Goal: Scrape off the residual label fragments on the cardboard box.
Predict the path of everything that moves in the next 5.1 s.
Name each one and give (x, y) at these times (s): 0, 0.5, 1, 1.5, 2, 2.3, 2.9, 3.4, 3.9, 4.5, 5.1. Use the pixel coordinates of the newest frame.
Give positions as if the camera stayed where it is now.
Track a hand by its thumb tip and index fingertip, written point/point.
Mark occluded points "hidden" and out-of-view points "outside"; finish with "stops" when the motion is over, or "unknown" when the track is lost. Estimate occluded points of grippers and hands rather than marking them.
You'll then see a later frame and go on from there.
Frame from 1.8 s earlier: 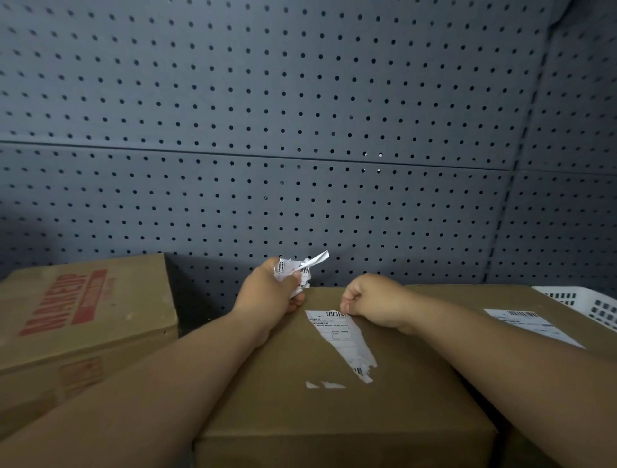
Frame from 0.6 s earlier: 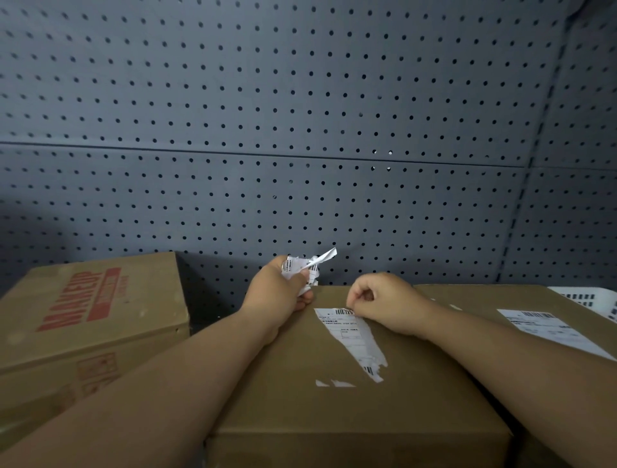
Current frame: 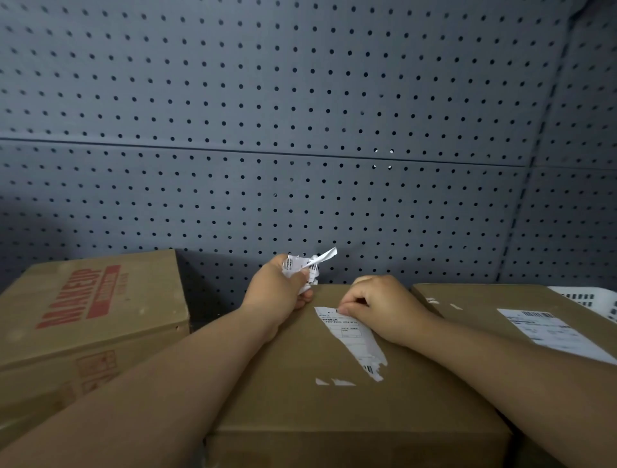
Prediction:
crumpled wad of white label scraps: (303, 269) (303, 269) (303, 269) (303, 270) (306, 269) (317, 273) stops
torn white barcode label strip: (347, 329) (346, 330) (346, 322) (348, 334) (385, 338) (366, 251) (317, 268) hidden hidden hidden hidden
left hand: (304, 267)/(308, 267) (303, 268)/(307, 268) (304, 268)/(308, 267) (306, 268)/(311, 270) (313, 268)/(314, 268) (316, 263)/(324, 268) (321, 262)/(329, 270) (313, 260)/(321, 266) stops
right hand: (334, 303)/(335, 308) (336, 307)/(340, 314) (340, 312)/(340, 304) (350, 319)/(346, 320) (398, 328)/(397, 323) (370, 243)/(374, 238) (329, 254)/(318, 256) (360, 297)/(360, 309) (370, 300)/(356, 313) (376, 293)/(358, 304) (356, 306)/(354, 324)

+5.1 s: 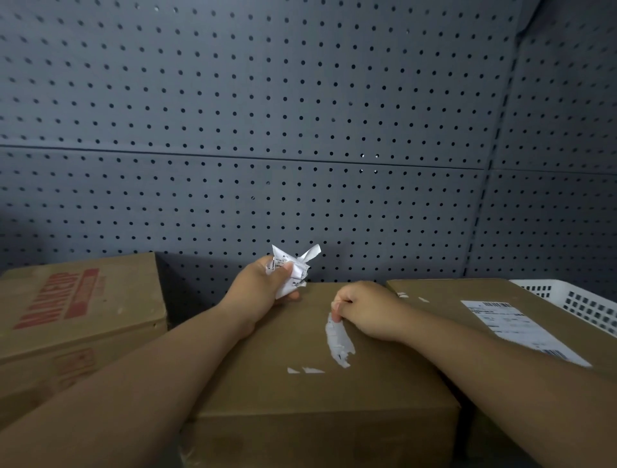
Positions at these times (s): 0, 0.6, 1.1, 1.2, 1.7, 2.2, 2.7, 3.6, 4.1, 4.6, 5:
right hand: (329, 302)/(327, 319) (330, 350)/(336, 351) (332, 340)/(333, 354) (331, 344)/(338, 355) (330, 346)/(337, 355) (337, 345)/(347, 351) (335, 342)/(346, 342) (346, 340)/(341, 340) (340, 337)/(352, 336) (339, 337)/(352, 331) (351, 323)/(372, 331)

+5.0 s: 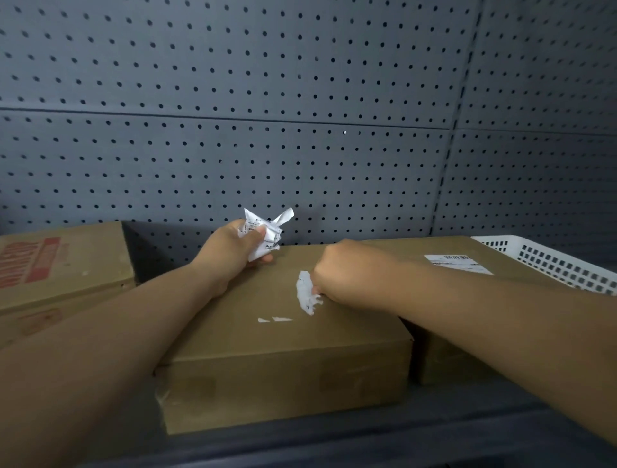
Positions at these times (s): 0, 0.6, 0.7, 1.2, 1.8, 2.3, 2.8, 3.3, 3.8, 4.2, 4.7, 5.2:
right hand: (320, 278)/(340, 283) (308, 283)/(315, 282) (307, 283)/(317, 280) (309, 286)/(316, 286) (311, 276)/(327, 279) (309, 279)/(308, 279) (312, 285)/(310, 283) (302, 284)/(302, 280) (303, 279)/(307, 278) (304, 286)/(313, 282) (304, 287)/(307, 282) (306, 284)/(316, 282)

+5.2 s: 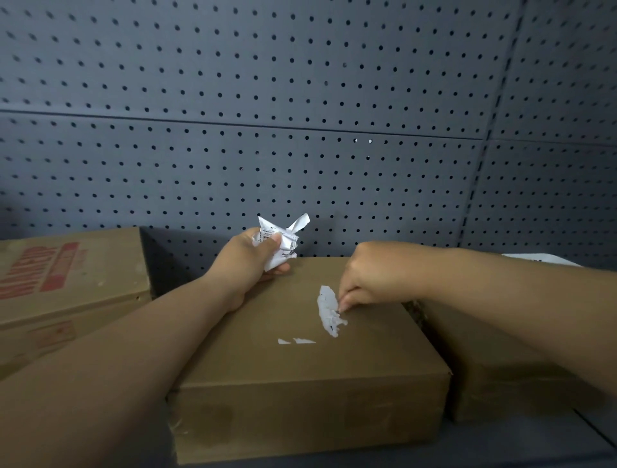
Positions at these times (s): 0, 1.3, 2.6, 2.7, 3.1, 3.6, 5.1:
right hand: (328, 302)/(338, 299) (323, 307)/(336, 301) (332, 307)/(352, 307) (335, 305)/(355, 309) (327, 316)/(349, 314) (322, 314)/(317, 316) (321, 326)/(339, 334)

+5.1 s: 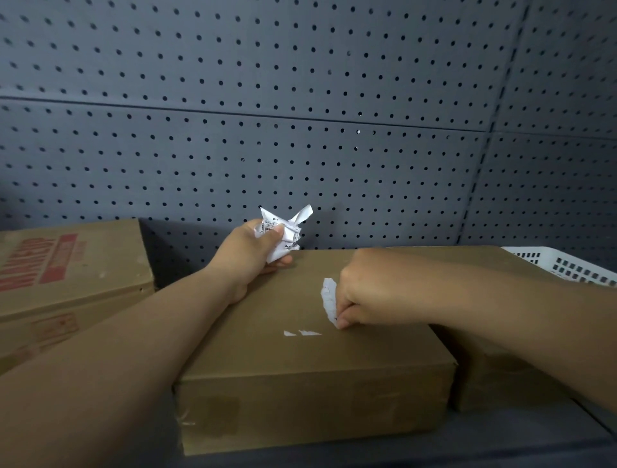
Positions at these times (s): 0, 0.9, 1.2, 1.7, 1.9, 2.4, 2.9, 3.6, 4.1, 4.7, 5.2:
right hand: (326, 318)/(343, 326) (329, 312)/(338, 319) (327, 315)/(349, 322) (327, 314)/(349, 319) (329, 309)/(343, 316) (328, 315)/(328, 316) (334, 305)/(333, 320) (328, 315)/(321, 315) (331, 301)/(331, 315) (329, 307)/(338, 316) (328, 312)/(326, 318)

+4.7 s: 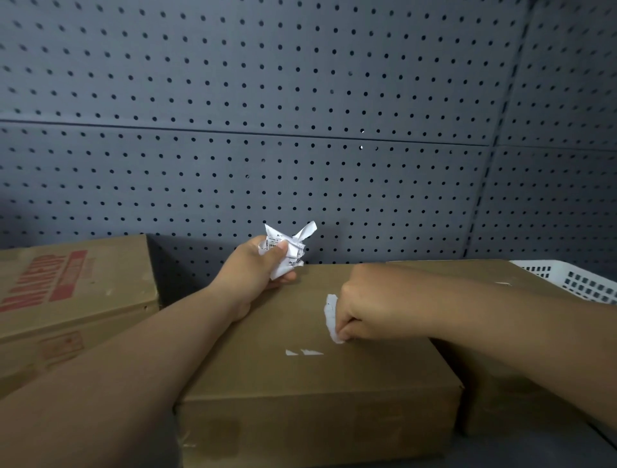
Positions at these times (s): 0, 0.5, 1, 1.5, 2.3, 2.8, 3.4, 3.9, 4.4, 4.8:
right hand: (332, 325)/(341, 334) (331, 330)/(329, 336) (334, 298)/(336, 304) (329, 284)/(329, 294) (338, 276)/(335, 287) (339, 278)/(332, 293) (339, 274)/(330, 284) (336, 276)/(327, 294) (326, 287)/(325, 290) (326, 284)/(329, 290)

